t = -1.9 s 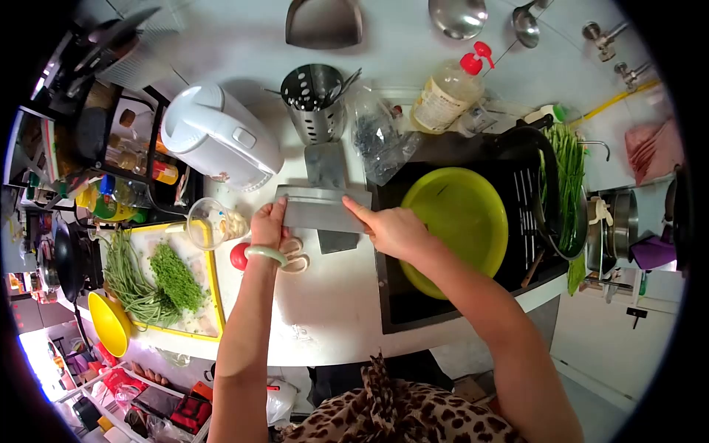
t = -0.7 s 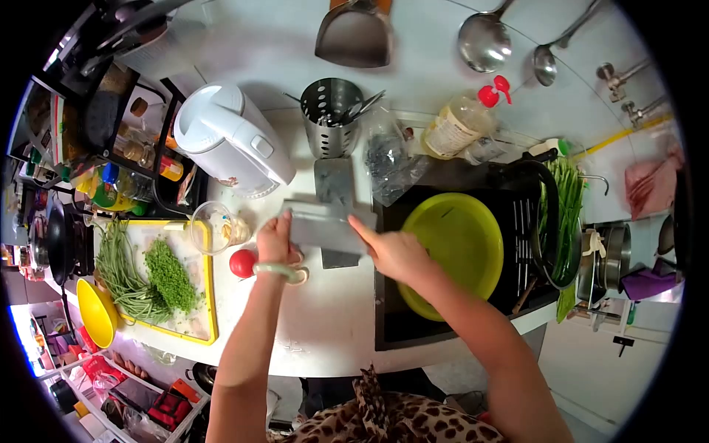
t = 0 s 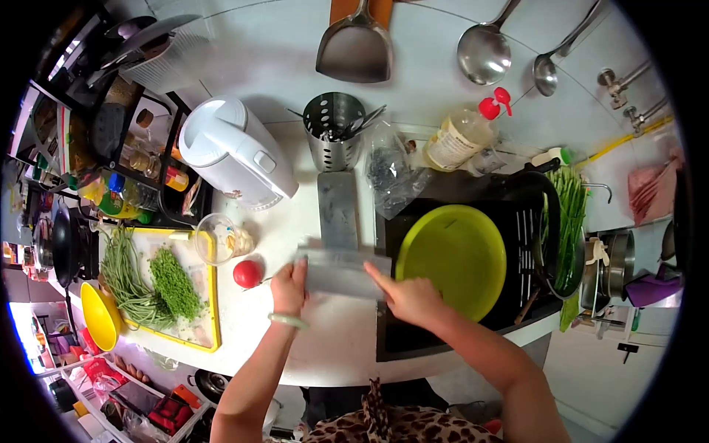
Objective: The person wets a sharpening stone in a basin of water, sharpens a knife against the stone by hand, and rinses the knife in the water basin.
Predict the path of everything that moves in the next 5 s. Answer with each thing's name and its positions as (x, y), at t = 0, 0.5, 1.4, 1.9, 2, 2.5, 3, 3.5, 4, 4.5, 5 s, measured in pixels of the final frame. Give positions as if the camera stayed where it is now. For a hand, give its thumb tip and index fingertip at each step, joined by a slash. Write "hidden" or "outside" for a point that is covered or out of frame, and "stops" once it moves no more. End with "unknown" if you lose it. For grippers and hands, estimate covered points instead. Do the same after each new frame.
steel cleaver with wooden handle: (353, 276) (341, 231) (339, 252) (347, 278) (336, 250) (335, 228) (334, 237) (339, 271) (339, 273) (332, 229) (336, 222)
left hand: (292, 234)/(297, 252) (282, 201)/(289, 215) (276, 219)/(284, 236) (282, 242)/(291, 258) (280, 226)/(288, 243) (275, 201)/(283, 219) (273, 214)/(282, 228) (273, 237)/(283, 250) (279, 246)/(287, 258) (273, 216)/(280, 232) (275, 198)/(283, 216)
right hand: (378, 272)/(359, 241) (369, 240)/(349, 208) (371, 251)/(347, 220) (379, 268)/(352, 239) (372, 250)/(346, 222) (368, 228)/(341, 199) (371, 232)/(341, 207) (381, 256)/(345, 231) (376, 258)/(344, 235) (365, 229)/(337, 205) (367, 222)/(342, 195)

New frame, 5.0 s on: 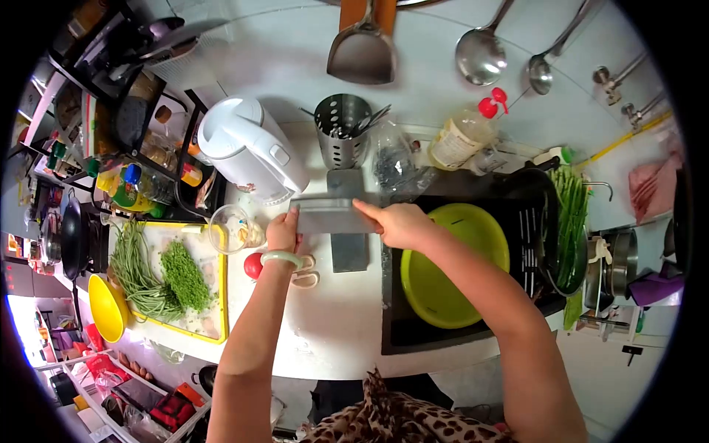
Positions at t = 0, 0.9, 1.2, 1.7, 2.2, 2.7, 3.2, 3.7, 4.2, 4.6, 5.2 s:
steel cleaver with wooden handle: (343, 216) (360, 249) (347, 221) (347, 234) (353, 273) (347, 262) (337, 232) (331, 222) (339, 244) (339, 239) (343, 260)
left hand: (285, 193)/(292, 210) (301, 208)/(303, 228) (290, 187)/(296, 204) (288, 201)/(294, 218) (292, 230)/(292, 240) (288, 227)/(294, 244) (277, 213)/(285, 227) (272, 204)/(281, 220) (278, 217)/(286, 235) (279, 213)/(287, 230) (286, 235)/(295, 252)
right hand: (374, 217)/(350, 190) (383, 250)/(368, 217) (374, 230)/(356, 197) (378, 236)/(358, 203) (381, 263)/(362, 232) (378, 256)/(356, 228) (369, 231)/(343, 203) (362, 219)/(335, 194) (371, 236)/(345, 210) (371, 234)/(347, 206) (380, 248)/(347, 221)

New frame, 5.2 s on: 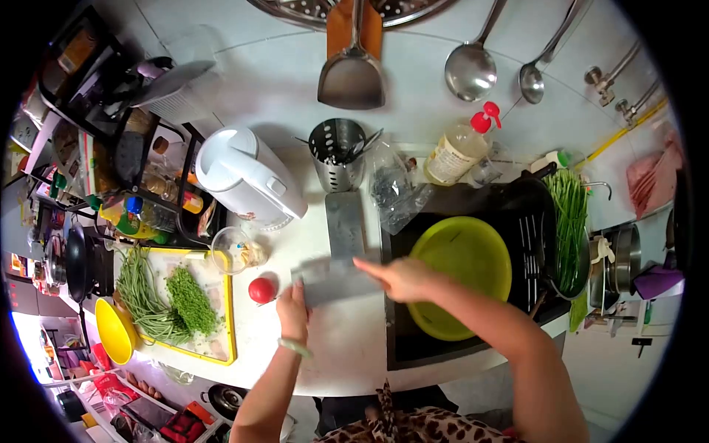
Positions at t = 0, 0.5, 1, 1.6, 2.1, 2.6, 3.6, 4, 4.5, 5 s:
steel cleaver with wooden handle: (346, 280) (337, 251) (336, 248) (359, 285) (355, 251) (356, 247) (359, 294) (355, 291) (339, 250) (337, 248)
left hand: (288, 258)/(299, 274) (280, 237)/(288, 252) (278, 234)/(287, 248) (302, 251)/(307, 263) (300, 221)/(305, 239) (303, 212)/(307, 232) (299, 255)/(307, 270) (297, 256)/(301, 267) (284, 231)/(290, 245) (281, 234)/(289, 249)
right hand: (381, 267)/(348, 242) (372, 244)/(340, 222) (369, 245)/(338, 218) (387, 279)/(365, 250) (381, 263)/(366, 228) (381, 255)/(367, 222) (387, 284)/(364, 254) (385, 279)/(361, 250) (371, 256)/(347, 225) (373, 253)/(345, 223)

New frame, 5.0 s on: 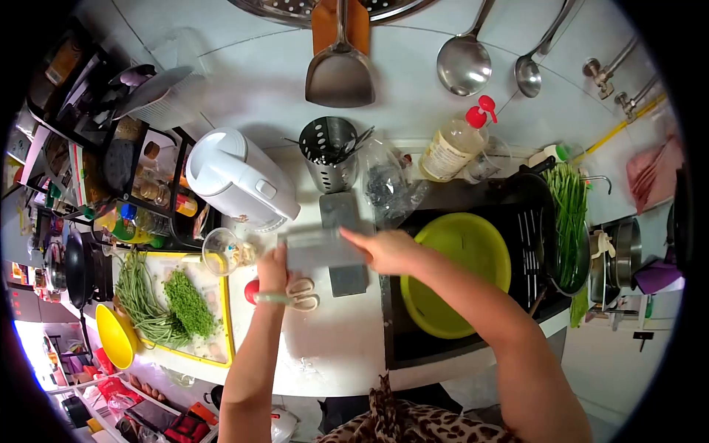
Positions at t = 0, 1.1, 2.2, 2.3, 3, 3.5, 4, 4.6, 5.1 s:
steel cleaver with wooden handle: (332, 248) (326, 239) (342, 278) (332, 239) (361, 284) (354, 249) (359, 257) (362, 277) (352, 228)
left hand: (276, 235)/(284, 249) (272, 225)/(281, 244) (287, 258)/(295, 273) (277, 227)/(285, 243) (307, 253)/(308, 271) (302, 222)/(305, 243) (306, 223)/(307, 242) (310, 249)/(309, 260) (300, 215)/(304, 229)
right hand: (369, 252)/(340, 222) (359, 239)/(334, 212) (378, 267)/(346, 242) (366, 237)/(336, 210) (392, 279)/(369, 247) (383, 260)/(367, 225) (385, 263)/(369, 230) (393, 283)/(372, 248) (382, 248)/(358, 213)

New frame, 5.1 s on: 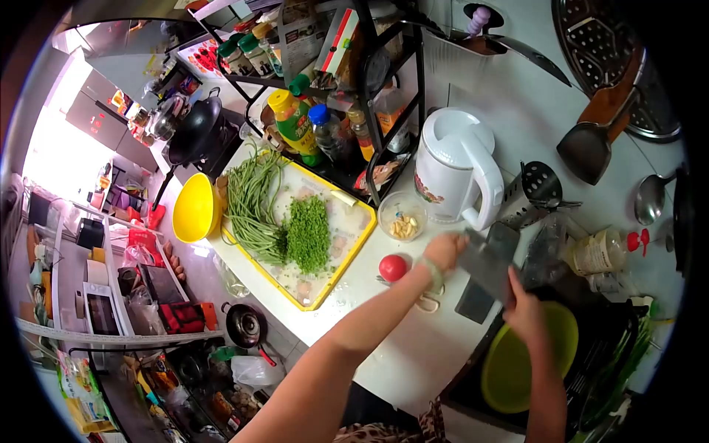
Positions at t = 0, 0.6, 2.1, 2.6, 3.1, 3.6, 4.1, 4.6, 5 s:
steel cleaver with wooden handle: (491, 270) (476, 321) (484, 276) (465, 314) (458, 328) (465, 276) (467, 281) (452, 325) (454, 327)
left hand: (457, 231)/(449, 243) (449, 262)/(440, 273) (455, 229)/(446, 245) (439, 258)/(429, 271) (432, 272)/(421, 286) (427, 239)/(421, 257) (431, 240)/(426, 259) (421, 274)/(416, 289) (423, 273)/(415, 292)
right hand: (501, 302)/(503, 261) (491, 332)/(493, 294) (502, 296)/(502, 258) (492, 323)/(490, 287) (486, 330)/(483, 293) (493, 297)/(486, 260) (495, 296)/(486, 259) (486, 323)/(475, 287) (487, 329)/(477, 290)

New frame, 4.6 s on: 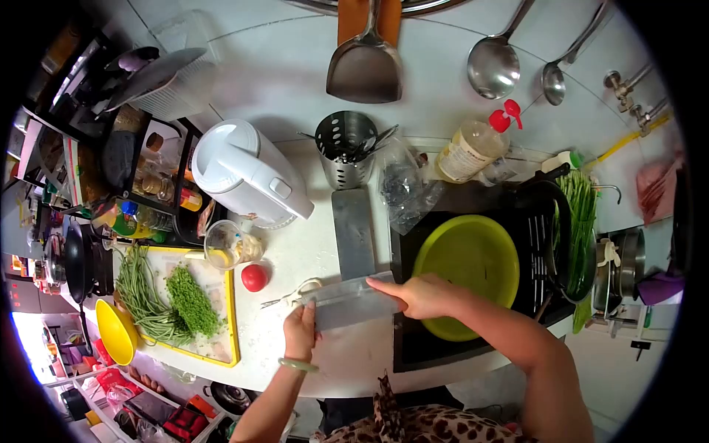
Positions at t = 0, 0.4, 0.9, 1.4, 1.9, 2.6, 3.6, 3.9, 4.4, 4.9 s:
steel cleaver with wooden handle: (358, 300) (361, 301) (366, 271) (363, 242) (379, 292) (357, 240) (337, 310) (341, 320) (342, 329) (365, 298)
left hand: (298, 274)/(306, 288) (300, 272)/(307, 290) (309, 245)/(313, 260) (313, 215)/(313, 234) (325, 250)/(324, 263) (305, 207)/(304, 230) (268, 277)/(280, 289) (269, 288)/(282, 301) (269, 299)/(280, 315) (298, 265)/(309, 281)
right hand: (392, 279)/(356, 255) (398, 283)/(362, 256) (401, 270)/(374, 239) (396, 246)/(375, 214) (409, 287)/(391, 257) (391, 247)/(370, 211) (448, 279)/(448, 272) (433, 252)/(427, 256) (342, 215)/(341, 215) (409, 292)/(397, 267)

